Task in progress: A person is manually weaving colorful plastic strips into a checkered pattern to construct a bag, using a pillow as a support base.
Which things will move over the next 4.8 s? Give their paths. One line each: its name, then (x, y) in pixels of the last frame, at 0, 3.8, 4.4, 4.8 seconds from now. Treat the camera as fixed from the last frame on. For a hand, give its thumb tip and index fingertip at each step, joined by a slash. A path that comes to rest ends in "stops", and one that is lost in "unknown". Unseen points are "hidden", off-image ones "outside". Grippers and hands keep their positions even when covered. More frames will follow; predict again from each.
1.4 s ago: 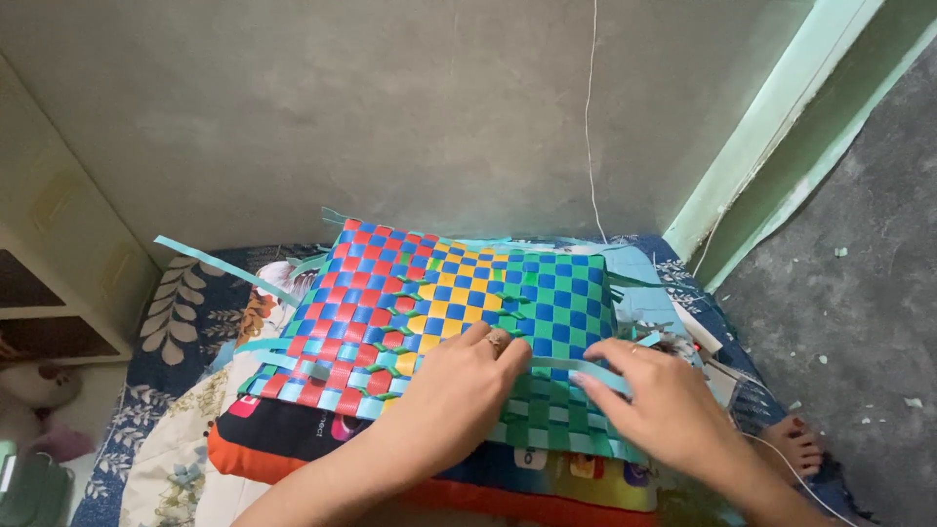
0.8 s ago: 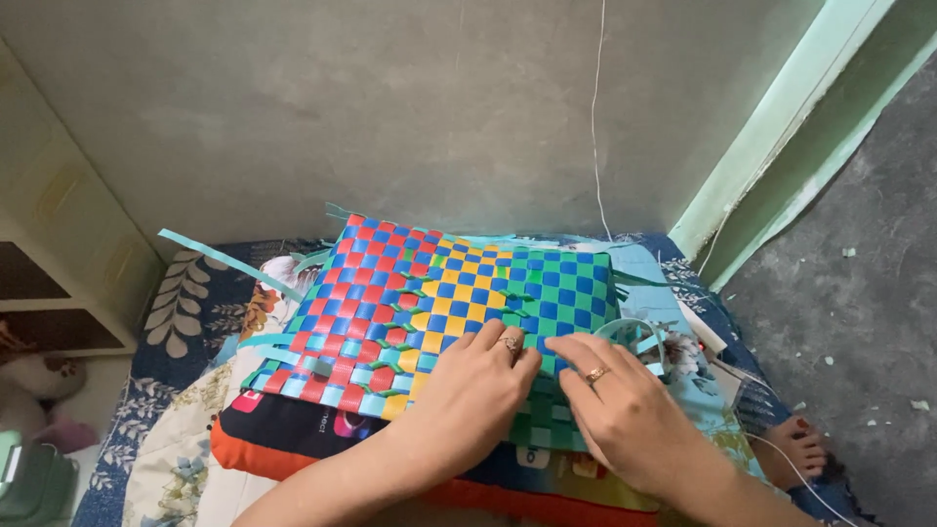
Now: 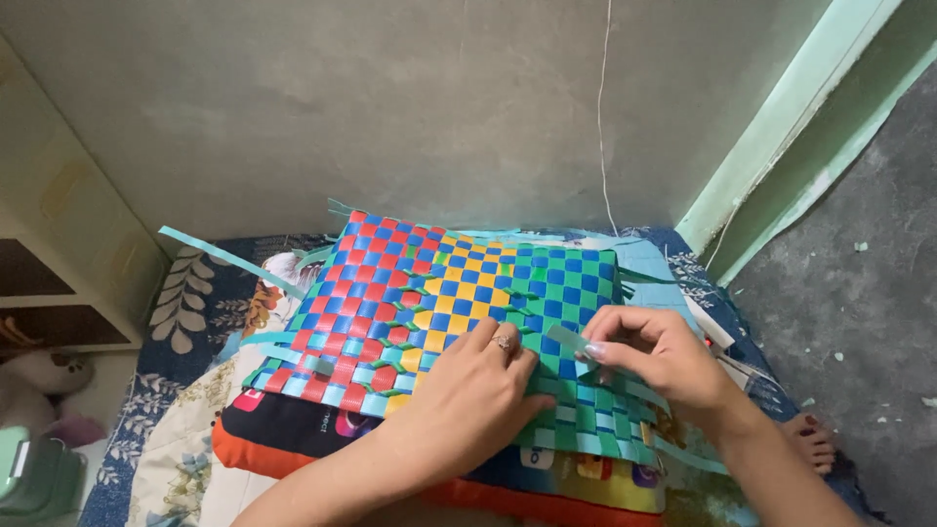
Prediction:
light blue plastic strip: (600, 360) (599, 368) (599, 370) (612, 375)
right hand: (593, 358)/(594, 361) (578, 354)/(583, 369) (578, 355)/(584, 369) (599, 363)/(604, 378)

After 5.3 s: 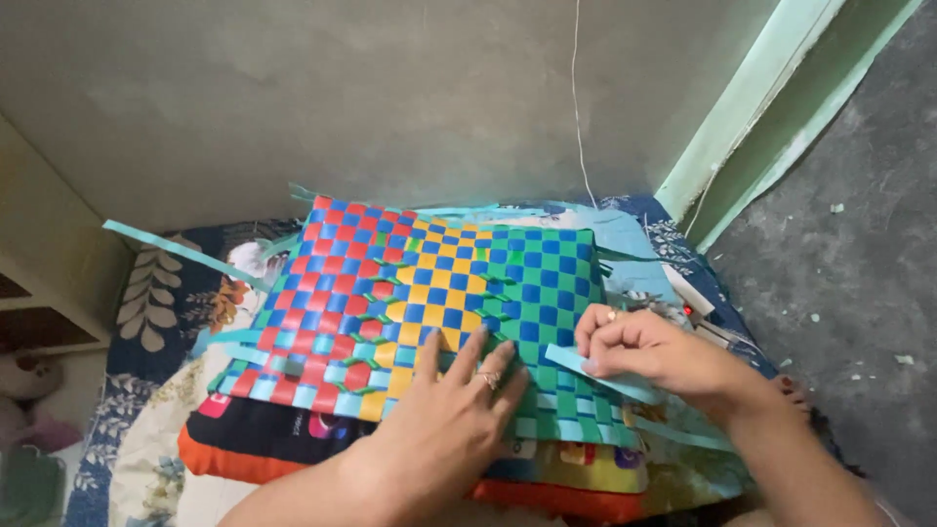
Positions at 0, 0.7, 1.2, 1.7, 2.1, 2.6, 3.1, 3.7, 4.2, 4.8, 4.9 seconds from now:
light blue plastic strip: (603, 376) (599, 347) (583, 364) (584, 367) (576, 373) (587, 376) (582, 380) (592, 364) (582, 370) stops
left hand: (504, 432)/(522, 369) (525, 446)/(525, 377) (528, 451)/(528, 371) (529, 450)/(531, 374) (532, 447)/(527, 369) (524, 445)/(530, 372) (522, 441)/(530, 372) (531, 448)/(528, 373) stops
right hand: (593, 365)/(614, 384) (574, 340)/(585, 353) (575, 353)/(595, 375) (582, 357)/(602, 375) (561, 361)/(587, 383) (572, 360)/(594, 380) (563, 369)/(591, 379) (590, 357)/(603, 373) (556, 356)/(579, 381) (567, 365)/(601, 384) (565, 359)/(602, 377)

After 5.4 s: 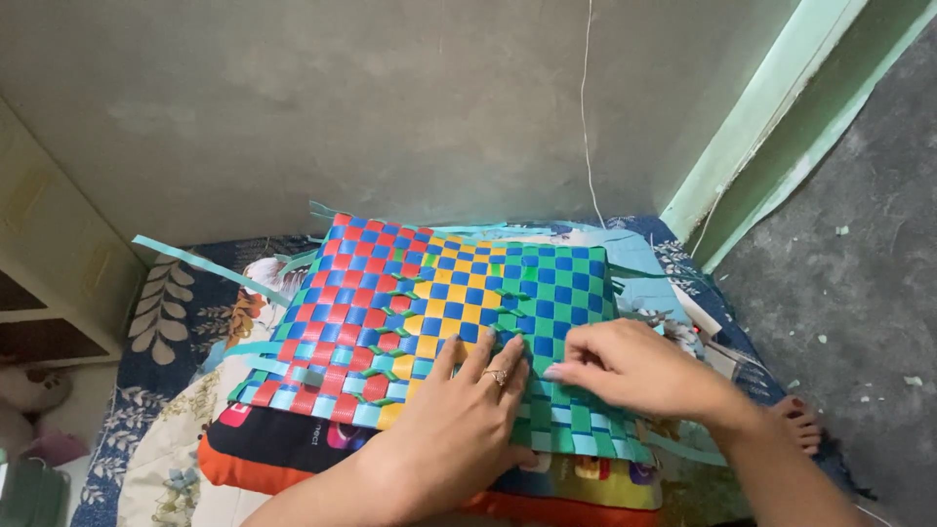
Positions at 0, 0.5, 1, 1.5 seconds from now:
left hand: (541, 457)/(524, 364) (562, 453)/(512, 364) (546, 359)/(511, 344) (537, 355)/(528, 336)

